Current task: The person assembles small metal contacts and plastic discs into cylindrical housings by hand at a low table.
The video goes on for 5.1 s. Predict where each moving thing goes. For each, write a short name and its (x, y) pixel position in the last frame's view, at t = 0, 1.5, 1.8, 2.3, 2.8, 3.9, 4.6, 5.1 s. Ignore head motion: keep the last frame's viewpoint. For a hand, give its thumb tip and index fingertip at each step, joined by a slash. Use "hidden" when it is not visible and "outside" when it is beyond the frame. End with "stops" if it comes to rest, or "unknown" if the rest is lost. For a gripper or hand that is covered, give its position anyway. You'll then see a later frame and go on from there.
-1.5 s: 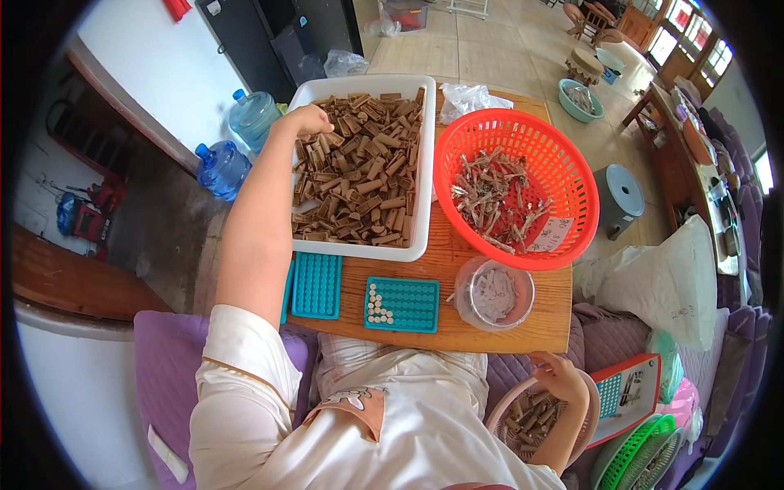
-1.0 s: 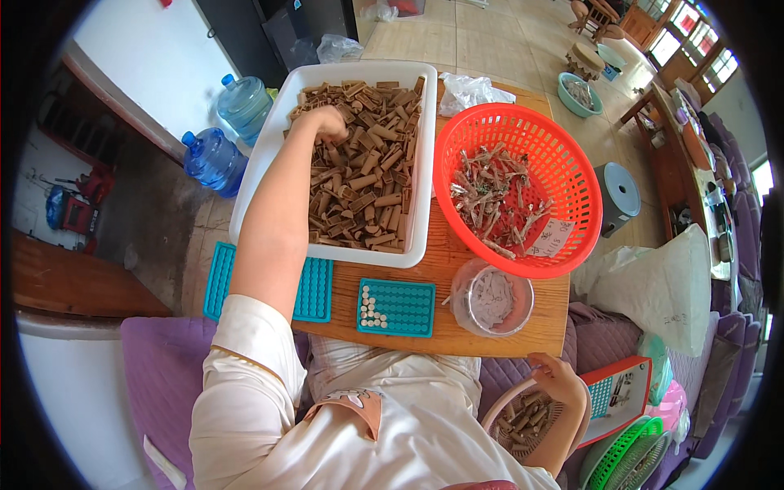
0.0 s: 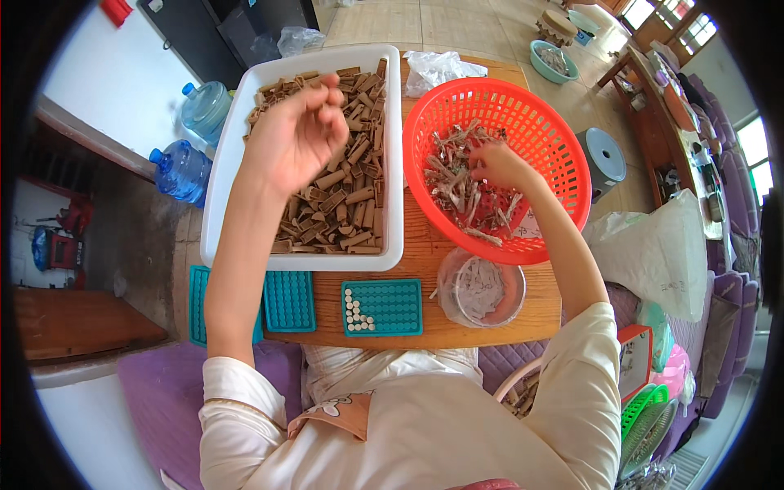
brown plastic half shell: hidden (394, 311) (383, 316) (382, 311) (399, 312) (387, 298) (372, 298) (377, 304)
small LED circuit with metal contacts: hidden (426, 310) (422, 317) (418, 301) (423, 313) (397, 307) (378, 307) (378, 305)
left hand: (320, 94)/(330, 84) (429, 319)/(428, 304) (422, 323)/(416, 307) (383, 307)/(394, 273) (414, 332)/(395, 279) (381, 299)/(382, 264) (367, 299)/(365, 271) (379, 312)/(375, 289)
right hand: (475, 171)/(475, 164) (443, 314)/(433, 302) (433, 325)/(426, 311) (431, 307)/(431, 291) (431, 322)/(435, 314) (411, 313)/(417, 284) (397, 314)/(394, 275) (386, 315)/(379, 288)

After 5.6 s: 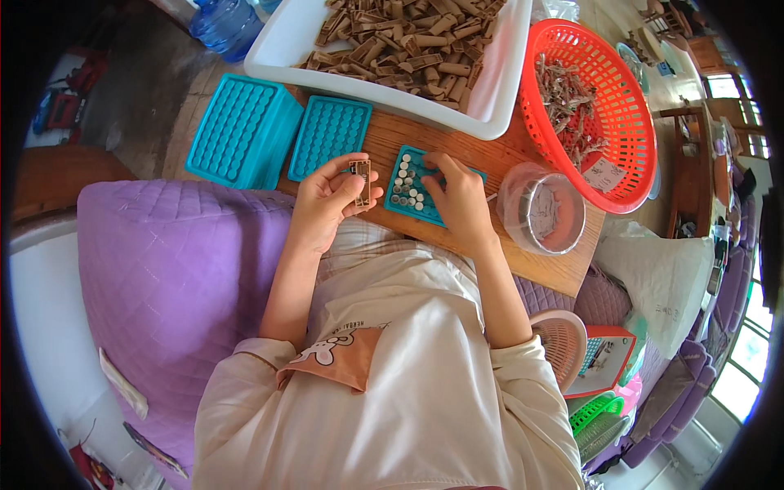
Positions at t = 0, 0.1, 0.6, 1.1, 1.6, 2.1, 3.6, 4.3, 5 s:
brown plastic half shell: (360, 183) (362, 184) (381, 195) (367, 199) (384, 198) (363, 197) (383, 194) (365, 165) (416, 159)
small LED circuit with metal contacts: (361, 192) (363, 194) (365, 201) (366, 207) (364, 207) (362, 206) hidden (368, 176) hidden
silver button cell: hidden hidden (387, 186) (366, 187) hidden hidden hidden hidden hidden
silver button cell: hidden hidden hidden hidden (389, 185) (363, 186) hidden hidden hidden
brown plastic half shell cover: hidden hidden hidden hidden hidden hidden hidden (445, 1) (442, 172)
left hand: (360, 176)/(364, 157) (363, 180)/(366, 160) (382, 192)/(385, 169) (366, 189)/(375, 177) (386, 194)/(392, 177) (362, 184)/(373, 175) (384, 196)/(404, 182) (358, 162)/(369, 142) (419, 173)/(416, 135)
right hand: (429, 179)/(433, 161) (422, 178)/(426, 159) (401, 185)/(406, 177) (416, 157)/(414, 148) (402, 192)/(402, 183) (413, 167)/(410, 152) (423, 32)/(423, 24) (443, 12)/(447, 1) (439, 196)/(449, 164)

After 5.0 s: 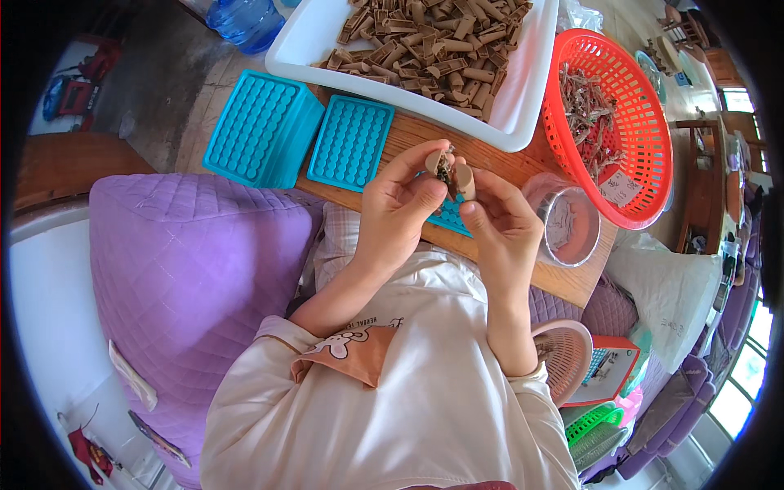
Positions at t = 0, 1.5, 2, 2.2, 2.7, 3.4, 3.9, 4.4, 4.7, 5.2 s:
brown plastic half shell: (440, 168) (443, 193) (481, 227) (487, 231) (484, 229) (486, 226) (484, 233) (529, 281) hidden hidden
brown plastic half shell cover: (464, 183) (449, 196) (486, 228) (490, 232) (488, 230) (489, 226) (488, 234) (533, 282) hidden hidden
thin clear plastic tab: hidden hidden (537, 221) (508, 218) (500, 219) (502, 213) (500, 223) hidden hidden hidden
left hand: (443, 183)/(441, 143) (439, 192)/(456, 172) (473, 201)/(495, 208) (477, 207)/(501, 220) (478, 203)/(500, 211) (479, 204)/(503, 208) (490, 214)/(500, 215) (534, 248)/(537, 236) (464, 60)/(474, 35) (473, 47)/(473, 37)
right hand: (460, 206)/(471, 174) (557, 212)/(561, 203) (550, 214)/(551, 207) (516, 216)/(519, 213) (507, 215)/(509, 212) (508, 213)/(511, 208) (503, 225)/(508, 224) (543, 288)/(548, 269) (580, 346)/(580, 314) (587, 111)/(589, 99)

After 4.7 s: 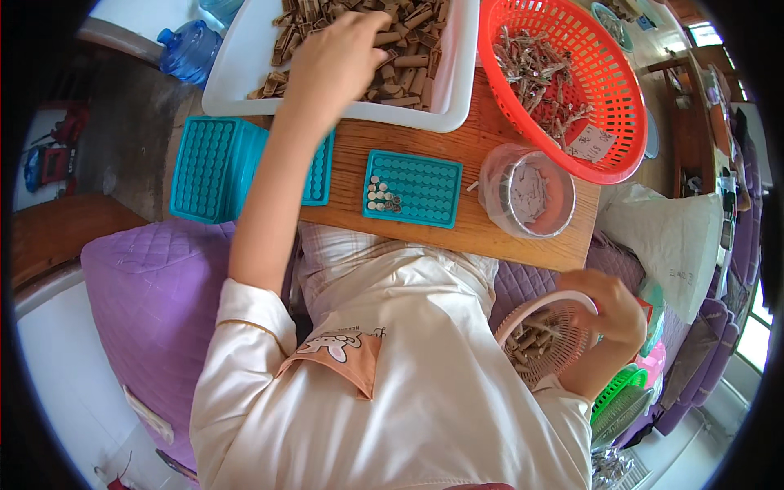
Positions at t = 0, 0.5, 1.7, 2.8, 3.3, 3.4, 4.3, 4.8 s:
brown plastic half shell: hidden (380, 28) (418, 204) (424, 209) (404, 187) (400, 186) (404, 174) (346, 177)
small LED circuit with metal contacts: hidden hidden (471, 188) (446, 220) (418, 197) (413, 197) (410, 182) (351, 186)
left hand: (384, 52)/(388, 24) (393, 37)/(393, 27) (466, 205)/(463, 184) (443, 243)/(434, 178) (402, 191)/(403, 143) (396, 188)/(396, 139) (394, 175)/(391, 136) (344, 173)/(341, 146)
right hand: (573, 320)/(566, 285) (539, 70)/(538, 57) (472, 208)/(490, 182) (452, 231)/(464, 222) (438, 211)/(442, 189) (434, 210)/(440, 187) (428, 191)/(426, 153) (405, 189)/(405, 165)

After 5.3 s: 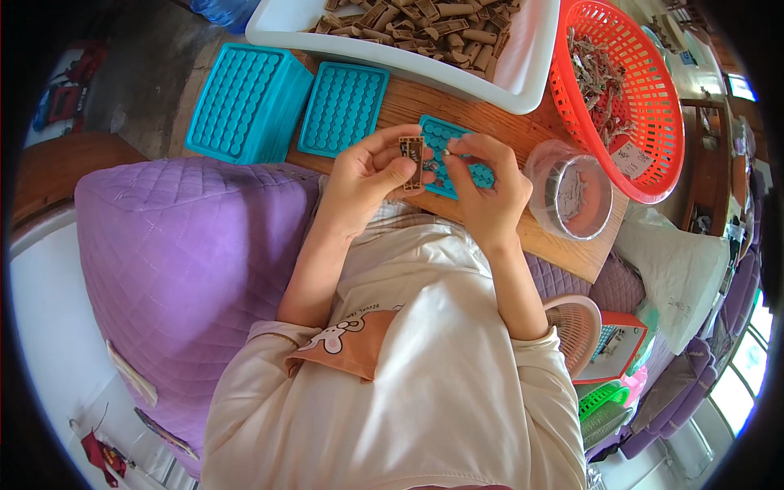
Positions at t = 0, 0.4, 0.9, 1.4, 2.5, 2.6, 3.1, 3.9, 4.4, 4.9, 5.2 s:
brown plastic half shell: (412, 163) (410, 169) (408, 180) (425, 192) (437, 189) (440, 190) (452, 196) (388, 183) (411, 182) (436, 200) (417, 187)
small LED circuit with metal contacts: (412, 173) (409, 179) (406, 190) hidden hidden hidden hidden (386, 193) hidden hidden hidden
silver button cell: (447, 153) (411, 153) hidden hidden hidden hidden hidden hidden hidden hidden hidden
silver button cell: hidden hidden (444, 171) (432, 183) (439, 186) (442, 186) hidden hidden hidden hidden hidden
silver button cell: hidden hidden hidden hidden (460, 192) (473, 207) (463, 189) hidden hidden hidden hidden
left hand: (414, 157)/(417, 131) (408, 157)/(422, 144) (408, 169)/(421, 154) (430, 186)/(439, 172) (437, 201)/(451, 174) (440, 202)/(454, 175) (452, 207)/(463, 180) (388, 168)/(404, 160) (411, 179)/(419, 162) (428, 209)/(433, 187) (419, 199)/(435, 182)
right hand: (447, 161)/(456, 146) (448, 174)/(453, 153) (452, 178)/(455, 170) (447, 191)/(447, 181) (458, 191)/(467, 182) (459, 197)/(471, 191) (464, 194)/(477, 186) (441, 155)/(443, 136) (429, 174)/(434, 158) (444, 201)/(450, 182) (459, 95)/(457, 80)

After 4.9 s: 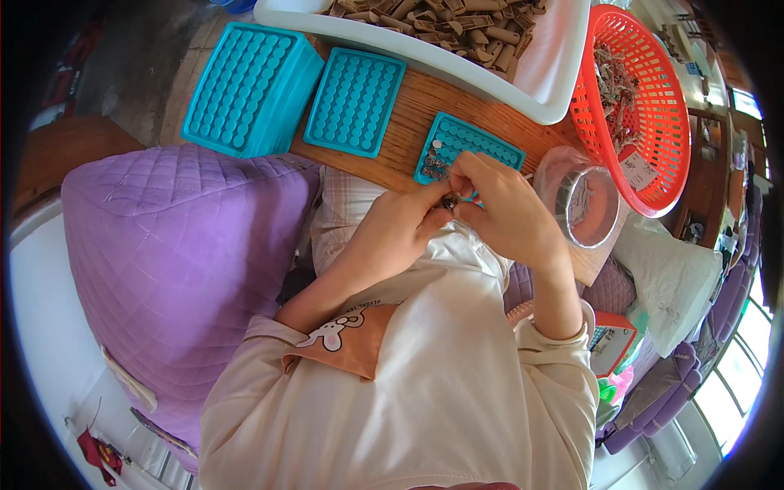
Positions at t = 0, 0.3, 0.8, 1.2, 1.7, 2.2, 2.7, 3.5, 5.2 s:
brown plastic half shell: (450, 203) (434, 192) (444, 185) (435, 149) (485, 175) (502, 196) (506, 196) (492, 191) (509, 224)
small LED circuit with metal contacts: hidden hidden (443, 195) (442, 167) hidden hidden hidden hidden hidden
brown plastic half shell cover: hidden hidden hidden (522, 50) (526, 176) (512, 194) (517, 199) (499, 192) (515, 225)
left hand: (441, 212)/(446, 189) (437, 205)/(452, 187) (446, 185)/(456, 161) (418, 139)/(430, 109) (484, 192)/(485, 145) (509, 215)/(511, 170) (529, 223)/(525, 186) (490, 179)/(505, 161) (517, 206)/(526, 193)
right hand: (459, 206)/(467, 187) (489, 102)/(486, 85) outside (534, 55)/(518, 36) (528, 200)/(535, 168) (495, 212)/(516, 189) (485, 219)/(493, 198) (582, 199)/(578, 187) (550, 210)/(547, 209)

